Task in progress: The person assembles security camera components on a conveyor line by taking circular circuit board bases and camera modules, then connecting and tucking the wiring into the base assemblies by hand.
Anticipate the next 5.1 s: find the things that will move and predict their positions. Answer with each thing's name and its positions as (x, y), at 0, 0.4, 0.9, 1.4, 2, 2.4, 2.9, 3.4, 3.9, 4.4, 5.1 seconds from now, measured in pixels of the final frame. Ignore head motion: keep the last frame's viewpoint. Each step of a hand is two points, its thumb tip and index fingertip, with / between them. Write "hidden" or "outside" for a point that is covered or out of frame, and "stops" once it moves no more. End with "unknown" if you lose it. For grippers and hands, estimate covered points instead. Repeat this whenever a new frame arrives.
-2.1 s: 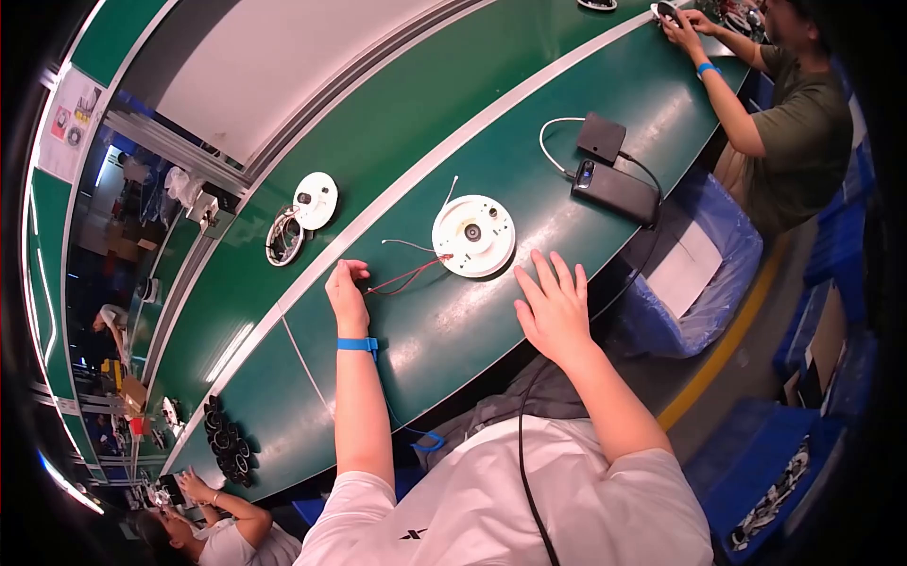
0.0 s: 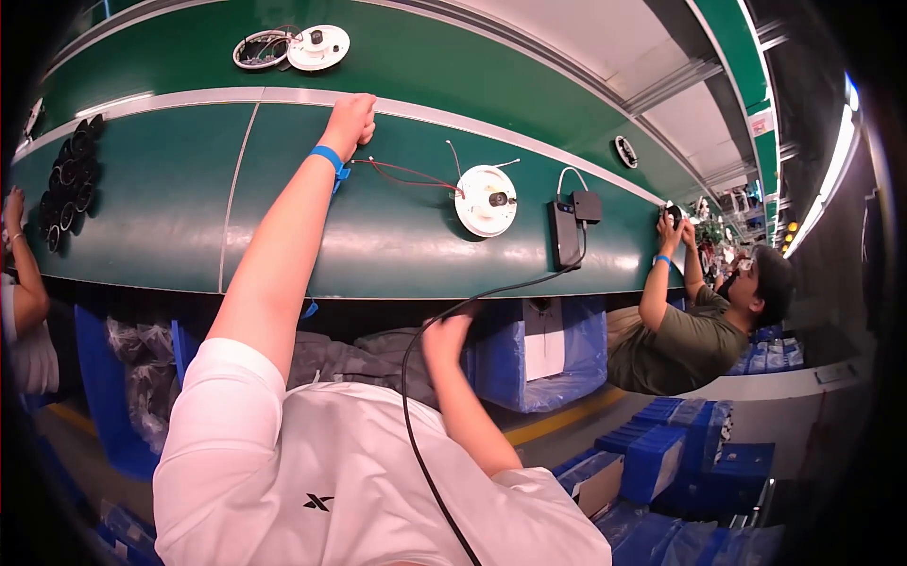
ring-shaped circuit board base: (625, 151) (625, 151) (625, 151) (625, 151) (625, 151) (625, 151) (625, 151) (625, 151) (625, 151) (625, 151) (561, 124)
left hand: (374, 92)/(359, 110) (384, 115)/(378, 121) (370, 128)/(360, 103) (368, 124)/(361, 89) unknown
right hand: (437, 304)/(478, 288) (372, 299)/(385, 272) (316, 323)/(324, 295) (290, 308)/(299, 283) (292, 303)/(298, 280) (307, 306)/(310, 284) (305, 311)/(306, 289) (320, 305)/(318, 285) (378, 322)/(377, 312) (559, 201)/(558, 191) (548, 130)/(557, 133)

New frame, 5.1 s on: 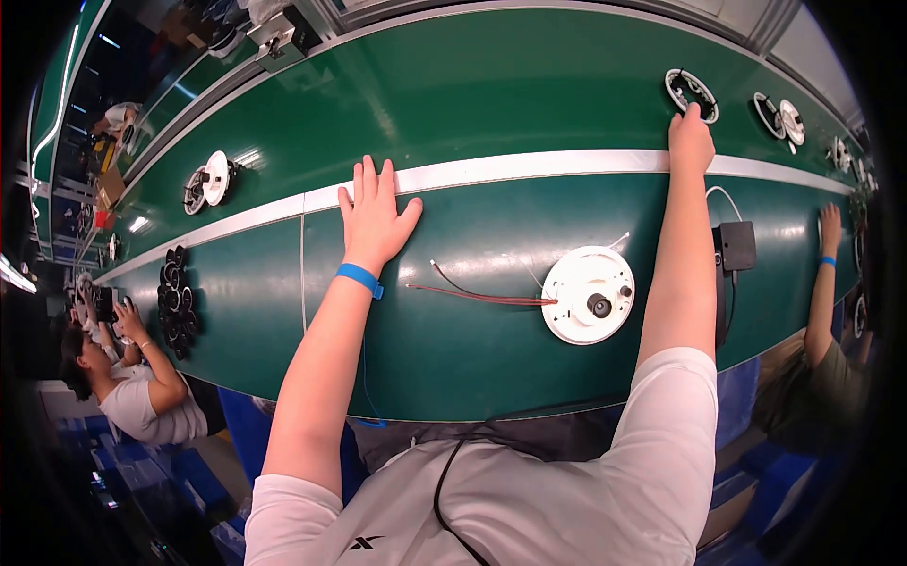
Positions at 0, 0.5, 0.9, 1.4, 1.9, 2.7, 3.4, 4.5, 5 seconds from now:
ring-shaped circuit board base: (690, 95) (685, 101) (605, 153) (410, 384) (442, 387) (451, 403) (458, 401) stops
left hand: (414, 202)/(383, 162) (428, 198)/(393, 160) (426, 194)/(400, 165) (404, 362)/(406, 339) (450, 421)/(451, 405) (433, 411)/(443, 395) (434, 412)/(440, 396) (453, 373)/(463, 365) (462, 363)/(466, 356)
right hand: (678, 114)/(689, 115) (680, 119)/(685, 122) (637, 219)/(637, 213) (484, 369)/(469, 367) (490, 310)/(474, 308) (462, 326)/(456, 318) (463, 323)/(460, 315) stops

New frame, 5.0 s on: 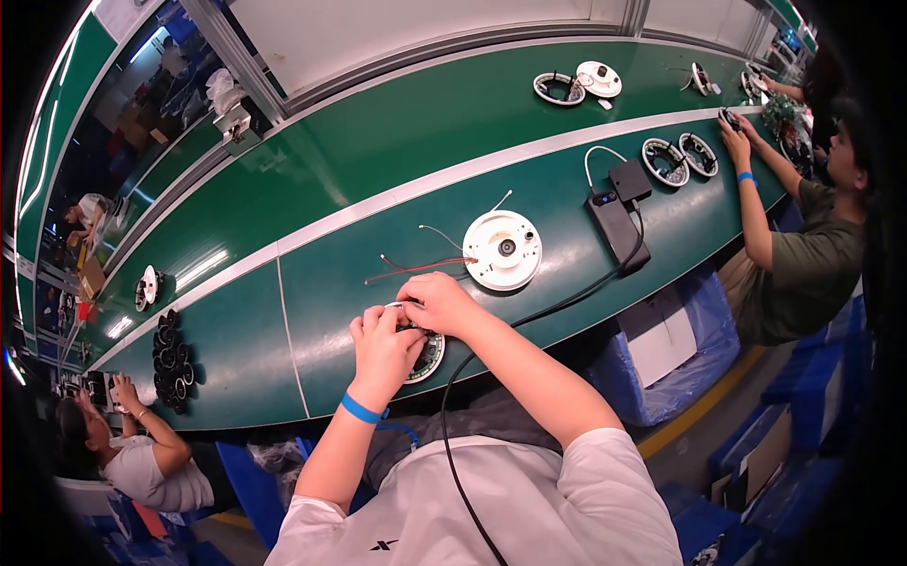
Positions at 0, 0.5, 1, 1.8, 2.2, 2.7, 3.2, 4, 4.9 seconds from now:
white round camera module with wires: (502, 250) (502, 250) (502, 250) (502, 250) (502, 263) (498, 233) (490, 237) (480, 241) (462, 256)
ring-shaped circuit board base: (412, 345) (413, 346) (407, 310) (427, 324) (434, 322) stops
left hand: (420, 343)/(420, 333) (421, 341)/(420, 334) (409, 348)/(379, 283) (422, 361)/(427, 279) (430, 355)/(433, 274) (430, 356)/(435, 275) (434, 353)/(438, 278) stops
right hand: (407, 305)/(405, 302) (406, 305)/(406, 301) (430, 279)/(429, 273) (480, 216)/(478, 215) (479, 223)/(478, 234) (478, 277)/(484, 280) (470, 287)/(477, 288) (469, 288)/(472, 291) (458, 289)/(467, 281)

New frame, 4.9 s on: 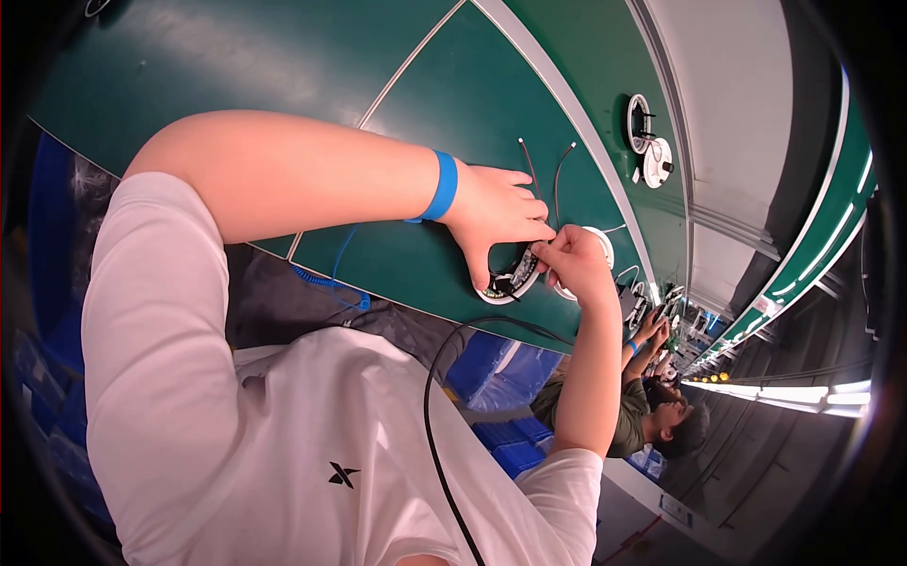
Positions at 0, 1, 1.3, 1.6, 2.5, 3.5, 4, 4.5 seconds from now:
white round camera module with wires: (587, 259) (582, 262) (562, 262) (582, 265) (589, 264) (585, 256) stops
right hand: (534, 246)/(551, 256) (604, 187)/(599, 180) (557, 148)/(560, 153) (626, 176)/(617, 172) (532, 260)/(536, 264) (527, 255)/(533, 268) (526, 249)/(531, 258) (524, 260)/(536, 268)

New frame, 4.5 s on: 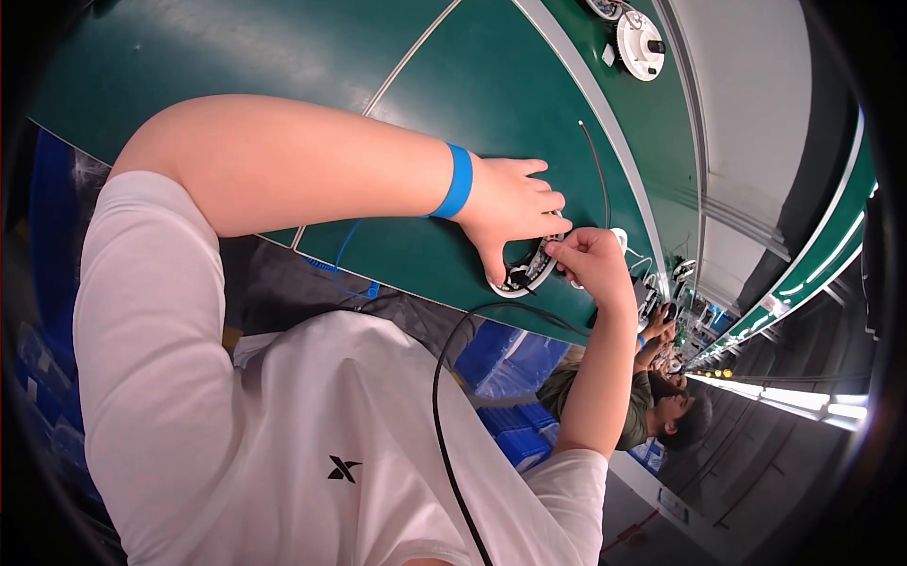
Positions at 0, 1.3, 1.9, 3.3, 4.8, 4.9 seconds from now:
white round camera module with wires: (607, 248) (602, 264) (590, 256) (600, 263) (593, 265) (592, 266)
left hand: (492, 272)/(559, 223) (496, 273)/(550, 252) (492, 257)/(535, 232) (493, 245)/(529, 217) (506, 247)/(529, 220) (507, 247)/(530, 220)
right hand: (547, 247)/(559, 256) (674, 209)/(666, 204) (632, 256)/(628, 246) (550, 255)/(546, 261) (546, 248)/(548, 260) (546, 248)/(546, 260)

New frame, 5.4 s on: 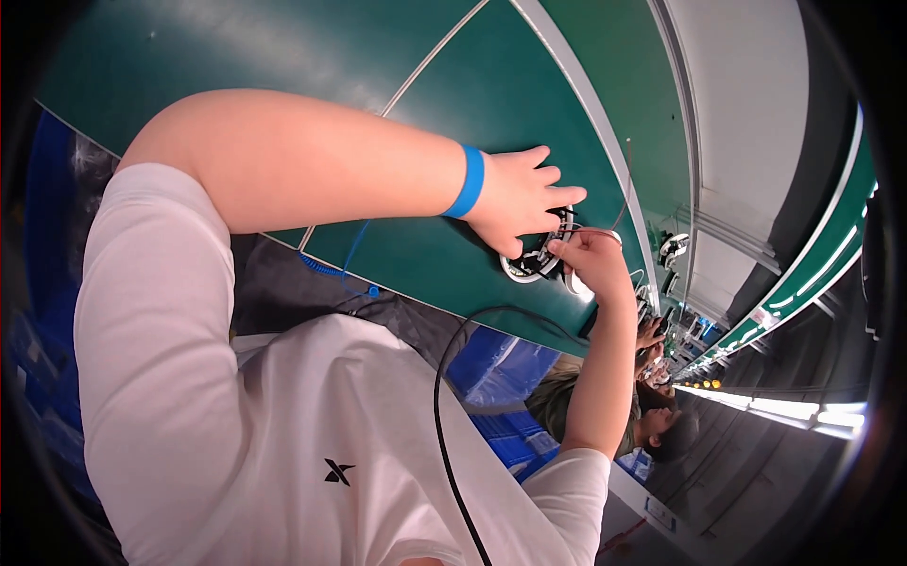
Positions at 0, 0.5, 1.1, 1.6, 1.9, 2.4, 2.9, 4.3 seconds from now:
white round camera module with wires: (581, 280) (595, 264) (589, 264) (596, 268) (595, 268) (591, 267) (595, 257) (598, 251)
left hand: (511, 243)/(539, 217) (506, 244)/(541, 218) (503, 244)/(536, 219) (496, 239)/(529, 218) (495, 237)/(531, 217) (498, 237)/(533, 218) (498, 241)/(529, 220) (499, 239)/(561, 220)
right hand: (550, 244)/(568, 258) (624, 223)/(625, 218) (650, 185)/(642, 178) (679, 282)/(671, 271) (679, 303)/(675, 295) (622, 297)/(615, 302) (546, 262)/(544, 271) (535, 249)/(553, 263)

